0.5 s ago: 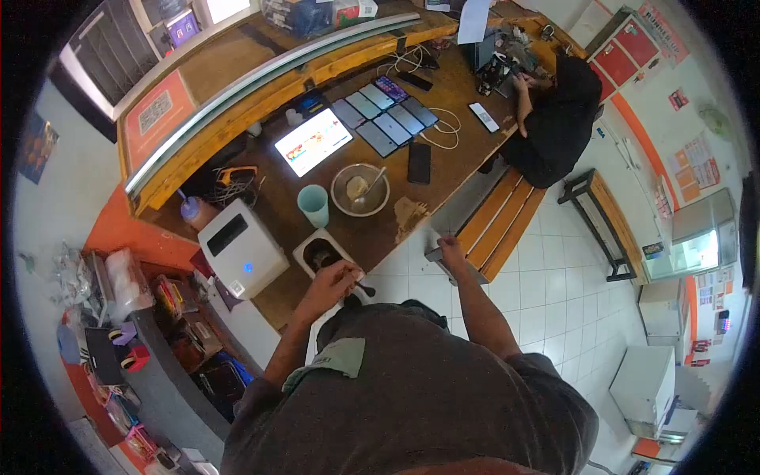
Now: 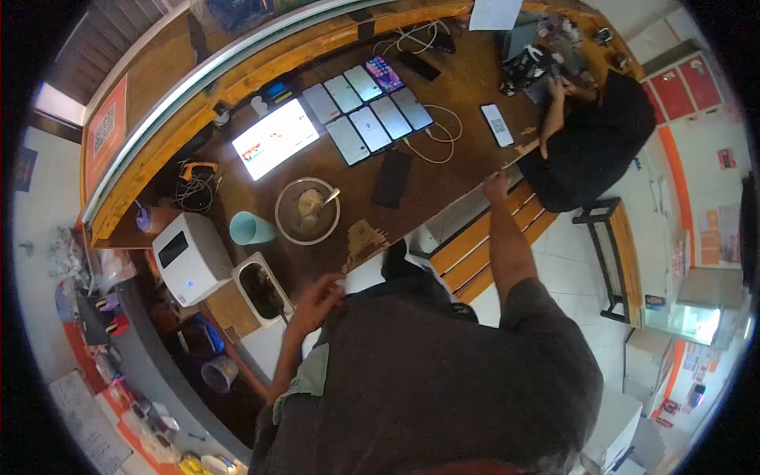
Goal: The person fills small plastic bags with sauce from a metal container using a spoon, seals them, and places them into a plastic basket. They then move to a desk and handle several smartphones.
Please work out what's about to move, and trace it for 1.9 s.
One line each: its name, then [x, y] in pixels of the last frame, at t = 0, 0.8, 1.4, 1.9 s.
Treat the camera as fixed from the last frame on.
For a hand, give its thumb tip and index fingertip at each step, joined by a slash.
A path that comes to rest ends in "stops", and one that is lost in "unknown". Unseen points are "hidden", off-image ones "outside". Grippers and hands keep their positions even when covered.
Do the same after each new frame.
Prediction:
smartphone with lit screen (QR code, then orange wallpaper): [496, 125] [499, 124] [483, 122] [467, 120]
left hand: [340, 289]/[342, 281] [399, 276]/[389, 270] [390, 291]/[382, 283] [396, 285]/[387, 279]
right hand: [485, 179]/[494, 169] [500, 154]/[505, 143] [481, 142]/[493, 126] [380, 194]/[380, 173]

